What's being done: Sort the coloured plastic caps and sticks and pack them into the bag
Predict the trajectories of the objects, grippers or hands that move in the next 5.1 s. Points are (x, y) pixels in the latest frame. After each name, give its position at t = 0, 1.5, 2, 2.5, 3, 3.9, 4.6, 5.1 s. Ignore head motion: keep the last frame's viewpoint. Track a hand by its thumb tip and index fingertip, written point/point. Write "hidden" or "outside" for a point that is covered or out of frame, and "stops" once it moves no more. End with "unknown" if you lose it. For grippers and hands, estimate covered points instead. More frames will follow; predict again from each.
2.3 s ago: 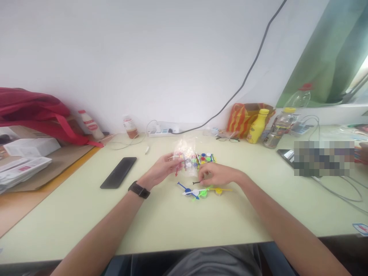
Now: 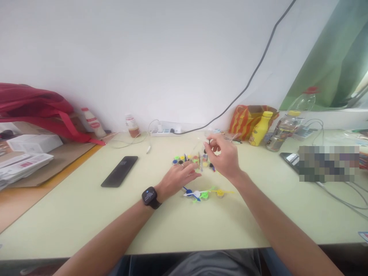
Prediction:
clear plastic bag: (199, 156) (196, 158) (190, 153) (194, 153) (180, 154) (180, 156) (189, 166) (188, 161)
blue cap with stick: (189, 192) (189, 192) (189, 192) (189, 192) (189, 192) (188, 190) (191, 148) (193, 165)
left hand: (198, 176)/(198, 169) (198, 175)/(198, 168) (191, 161)/(179, 155) (196, 164)/(193, 154) (187, 158)/(184, 155) (188, 158)/(188, 162) (199, 170)/(195, 165) (193, 162)/(194, 159)
right hand: (207, 144)/(206, 142) (204, 149)/(210, 159) (208, 146)/(210, 153) (205, 154)/(206, 159) (203, 168)/(204, 172) (184, 185)/(185, 186) (190, 141)/(187, 139) (201, 147)/(203, 151)

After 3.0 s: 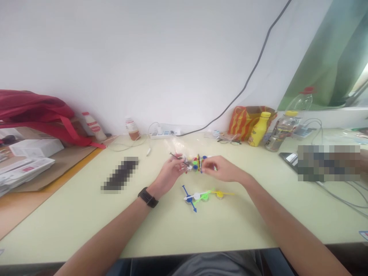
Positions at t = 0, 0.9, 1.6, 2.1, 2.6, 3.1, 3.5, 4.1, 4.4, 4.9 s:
clear plastic bag: (179, 156) (180, 158) (189, 167) (188, 162) (179, 158) (188, 168) (189, 168) (184, 162) (174, 156) (185, 168)
blue cap with stick: (189, 199) (187, 191) (189, 150) (192, 167) hidden hidden hidden hidden hidden hidden
white cap with stick: (197, 196) (197, 196) (197, 196) (197, 196) (190, 200) (188, 142) (188, 146) (189, 161) hidden hidden
green cap with stick: (205, 197) (205, 197) (205, 197) (205, 197) (205, 197) (205, 197) (205, 197) (205, 197) (202, 201) (186, 148)
left hand: (186, 160)/(184, 157) (188, 159)/(187, 164) (199, 171)/(195, 166) (193, 164)/(193, 160) (188, 161)/(184, 159) (195, 169)/(192, 164) (197, 172)/(195, 163) (189, 161)/(188, 157) (183, 156)/(181, 154) (194, 168)/(191, 163)
right hand: (203, 169)/(204, 174) (183, 187)/(185, 188) (189, 143)/(186, 141) (200, 149)/(202, 153) (196, 199)/(194, 203) (186, 143)/(187, 138) (187, 138)/(190, 138) (192, 145)/(198, 151) (210, 202)/(201, 201) (189, 144)/(187, 146)

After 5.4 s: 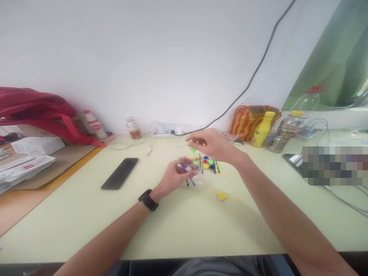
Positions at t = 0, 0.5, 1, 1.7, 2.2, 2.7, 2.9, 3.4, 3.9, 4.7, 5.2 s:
clear plastic bag: (191, 171) (193, 172) (176, 157) (190, 169) (191, 170) (192, 171) (195, 173) (202, 168) (206, 167) (209, 180) (208, 181)
green cap with stick: (193, 150) (199, 160) (181, 157) hidden hidden hidden hidden hidden hidden hidden hidden
yellow cap with stick: (221, 196) (221, 196) (221, 196) (195, 139) (191, 140) (198, 161) (199, 174) hidden hidden hidden hidden
left hand: (198, 173)/(194, 163) (200, 175)/(197, 165) (180, 153)/(180, 153) (198, 170)/(196, 162) (198, 170)/(197, 163) (196, 167)/(195, 159) (194, 166)/(199, 161) (201, 181)/(206, 171) (202, 184)/(205, 174) (206, 190)/(205, 180) (206, 190)/(206, 179)
right hand: (192, 144)/(188, 146) (194, 151)/(192, 151) (214, 189)/(210, 181) (200, 138)/(201, 135) (197, 140)/(195, 142) (199, 150)/(199, 153) (200, 142)/(200, 145) (207, 153)/(209, 156) (208, 157)/(211, 156) (216, 157)/(214, 154) (205, 170)/(206, 166)

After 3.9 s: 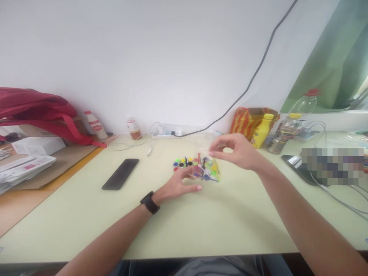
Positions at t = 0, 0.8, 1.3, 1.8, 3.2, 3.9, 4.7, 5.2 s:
clear plastic bag: (206, 168) (209, 180) (208, 181) (208, 181) (208, 182) (206, 187) (198, 191) (199, 193)
left hand: (202, 184)/(205, 174) (206, 190)/(205, 180) (206, 190)/(206, 179) (206, 190)/(206, 180) (204, 189)/(203, 174) (206, 188)/(205, 178) (201, 176)/(200, 179) (198, 179)/(198, 182)
right hand: (209, 157)/(211, 156) (216, 158)/(214, 155) (205, 170)/(206, 167) (202, 175)/(197, 164) (207, 179)/(193, 157) (210, 166)/(204, 142) (203, 172)/(202, 171) (204, 172)/(203, 172)

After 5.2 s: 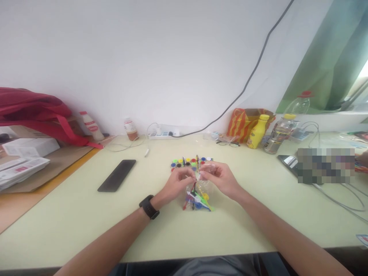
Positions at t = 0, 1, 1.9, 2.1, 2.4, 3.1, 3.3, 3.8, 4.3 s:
clear plastic bag: (197, 194) (201, 195) (199, 194) (197, 190) (196, 189) (201, 193) (200, 192) (197, 186) (198, 185)
left hand: (196, 180)/(195, 183) (198, 182)/(197, 185) (196, 174)/(197, 175) (193, 171)/(193, 174) (194, 175)/(195, 170) (198, 178)/(196, 175) (196, 176)/(194, 174) (190, 168)/(190, 165) (186, 168)/(190, 167)
right hand: (201, 173)/(200, 173) (200, 173)/(200, 173) (203, 179)/(202, 170) (204, 179)/(203, 171) (203, 172)/(204, 171) (200, 180)/(199, 173) (202, 180)/(200, 172) (206, 168)/(203, 165) (211, 166)/(208, 167)

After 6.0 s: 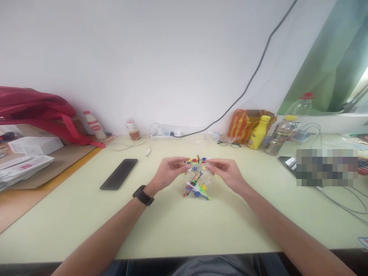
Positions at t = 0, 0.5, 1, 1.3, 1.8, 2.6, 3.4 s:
clear plastic bag: (197, 182) (197, 181) (197, 181) (196, 179) (197, 179) (198, 184) (199, 193)
left hand: (191, 169)/(191, 162) (189, 169)/(191, 168) (189, 167)/(189, 167) (189, 170)/(190, 168) (190, 168)/(190, 168) (195, 173)/(194, 175) (199, 179)/(199, 181)
right hand: (208, 168)/(204, 162) (210, 168)/(206, 167) (208, 166)/(205, 165) (207, 169)/(205, 166) (208, 167)/(206, 168) (204, 173)/(202, 175) (199, 178)/(200, 182)

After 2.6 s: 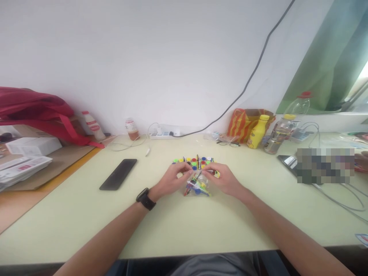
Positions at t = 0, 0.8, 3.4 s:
clear plastic bag: (197, 184) (198, 193) (267, 163)
left hand: (194, 172)/(194, 175) (198, 178)/(198, 181) unknown
right hand: (204, 173)/(201, 175) (199, 177)/(200, 182) (225, 164)/(232, 172)

